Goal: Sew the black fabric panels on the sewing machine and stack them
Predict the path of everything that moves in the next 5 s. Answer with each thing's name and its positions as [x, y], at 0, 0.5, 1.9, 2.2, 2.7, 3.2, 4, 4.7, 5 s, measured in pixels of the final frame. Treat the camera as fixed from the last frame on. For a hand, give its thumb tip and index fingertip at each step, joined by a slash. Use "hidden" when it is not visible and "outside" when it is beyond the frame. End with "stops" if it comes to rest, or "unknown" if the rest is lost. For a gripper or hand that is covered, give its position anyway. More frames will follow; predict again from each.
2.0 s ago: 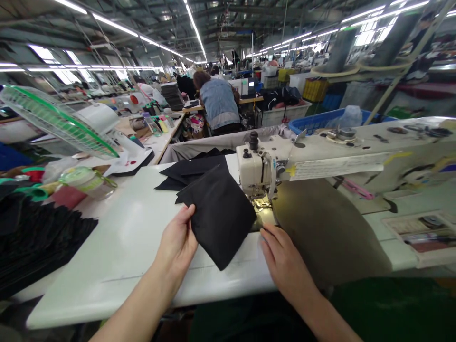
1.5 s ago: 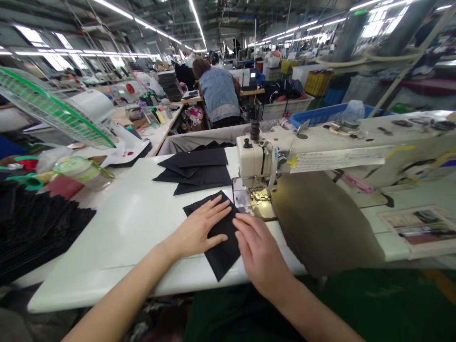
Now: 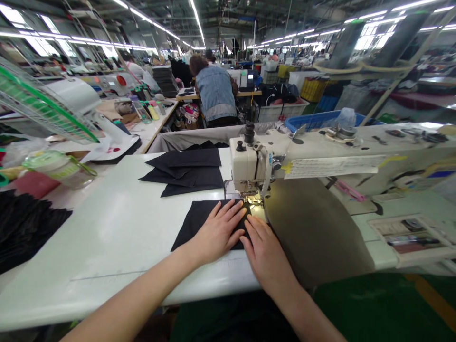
black fabric panel: [212, 225] [213, 224] [205, 193] [206, 193] [194, 188] [191, 191] stops
black fabric panel: [315, 230] [315, 230] [314, 223] [314, 223] [317, 220] [311, 222] [313, 223] [230, 284] [214, 248]
left hand: [243, 231]/[248, 211] [240, 259]/[256, 247] [237, 211]/[244, 202] [237, 212]/[244, 203] [235, 210]/[236, 202] [315, 286]/[324, 264] [324, 281]/[318, 276] [173, 312]/[197, 296] [184, 243]/[185, 254]
right hand: [244, 236]/[241, 222] [296, 283]/[297, 260] [331, 276]/[329, 278] [332, 277]/[331, 278] [318, 271]/[309, 265] [338, 273]/[329, 277] [335, 270]/[327, 277] [280, 293]/[259, 295] [254, 251]/[243, 243]

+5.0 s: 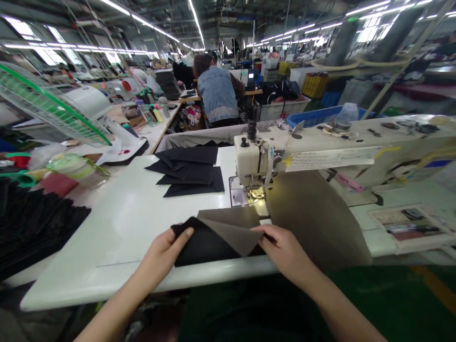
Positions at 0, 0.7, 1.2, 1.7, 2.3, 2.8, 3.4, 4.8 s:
black fabric panel: [222, 236] [226, 233] [226, 233] [226, 235] [220, 222] [219, 218] [220, 214] [213, 188]
left hand: [195, 231]/[197, 242] [206, 222]/[201, 228] [206, 222]/[201, 227] [199, 219]/[195, 221] [244, 228]/[250, 209] [243, 223]/[250, 206] [240, 242]/[257, 232] [238, 203]/[247, 197]
right hand: [259, 238]/[249, 231] [259, 231]/[251, 226] [260, 233]/[252, 230] [256, 233]/[252, 228] [252, 222]/[247, 213] [252, 220]/[247, 209] [256, 242]/[253, 227] [247, 216]/[248, 207]

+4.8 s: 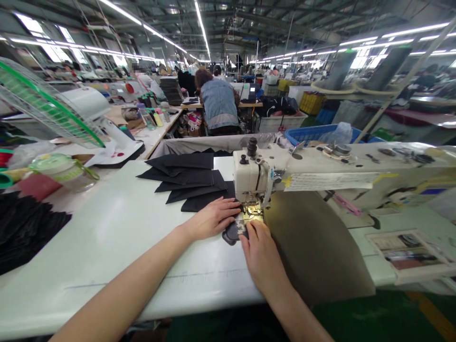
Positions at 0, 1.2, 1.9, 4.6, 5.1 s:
black fabric panel: [208, 201] [211, 225] [212, 236] [210, 199] [208, 198]
left hand: [234, 219]/[243, 213] [204, 236]/[216, 222] [238, 238]/[246, 221] [236, 221]/[245, 213] [234, 217]/[238, 204]
right hand: [242, 234]/[243, 223] [250, 249]/[243, 233] [244, 246]/[239, 230] unknown

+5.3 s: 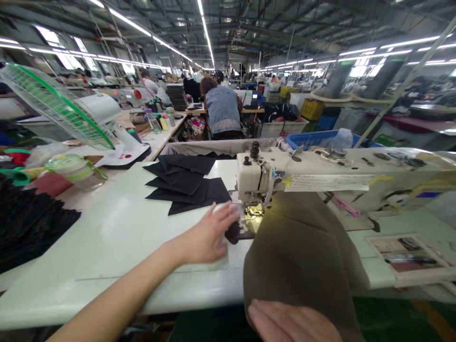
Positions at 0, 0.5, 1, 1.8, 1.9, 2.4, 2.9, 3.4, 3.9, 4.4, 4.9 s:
black fabric panel: hidden [227, 282] [220, 262] [221, 251] [221, 251] [218, 250] [221, 254] [216, 252] [214, 232] [215, 230] [216, 229]
left hand: [224, 245]/[242, 217] [185, 291]/[210, 282] [191, 267]/[184, 286] [200, 235]/[198, 242] [200, 235]/[198, 241] [199, 229]/[194, 235] [196, 232]/[197, 227] [239, 264]/[244, 238] [244, 241]/[249, 221] [244, 240]/[249, 219] [240, 270]/[255, 255]

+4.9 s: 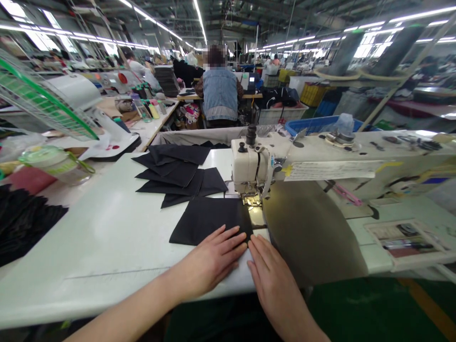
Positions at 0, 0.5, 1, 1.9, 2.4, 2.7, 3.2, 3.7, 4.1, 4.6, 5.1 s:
black fabric panel: [212, 221] [211, 200] [206, 194] [204, 187] [211, 224] [211, 230] [212, 223] [213, 221] [213, 222] [211, 207] [210, 196]
left hand: [237, 263]/[252, 247] [234, 228]/[244, 219] [233, 211]/[243, 205] [208, 189]/[212, 186] [211, 237]/[220, 224] [236, 236]/[242, 214] [236, 234]/[245, 213] [235, 236]/[247, 220] [241, 263]/[257, 248] [237, 242]/[251, 229] [236, 224]/[247, 215]
right hand: [252, 262]/[246, 242] [242, 225]/[240, 217] [242, 223]/[240, 214] [246, 241]/[244, 229] [241, 239]/[237, 223] [240, 239]/[237, 227] [241, 236]/[239, 225] [249, 248]/[247, 233] [321, 294]/[306, 280] [320, 291]/[306, 280] [321, 285]/[309, 281]

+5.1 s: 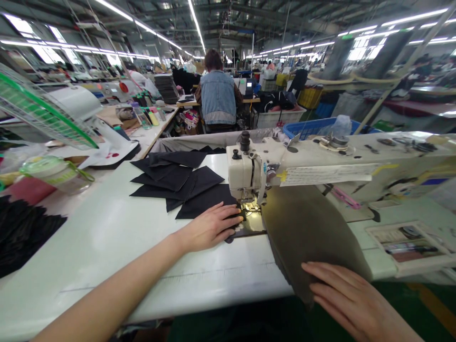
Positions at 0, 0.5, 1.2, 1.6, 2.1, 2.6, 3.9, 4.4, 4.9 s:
black fabric panel: [207, 203] [206, 198] [203, 196] [197, 194] stops
black fabric panel: [311, 233] [311, 234] [307, 220] [282, 258] [223, 287] [215, 249] [214, 254] [206, 237] [206, 232]
left hand: [234, 231]/[245, 221] [234, 219]/[243, 212] [233, 213]/[240, 205] [255, 290]/[271, 251] [189, 311]/[196, 316] [192, 241]/[187, 247] [194, 239]/[209, 223] [236, 241]/[242, 221] [237, 237]/[243, 219]
right hand: [322, 295]/[310, 291] [324, 284]/[324, 291] [344, 262]/[338, 260] [283, 300]/[273, 294] [272, 320]/[261, 317] [244, 240]/[244, 222] [243, 248]/[236, 242] [245, 242]/[238, 231] [244, 238]/[239, 228]

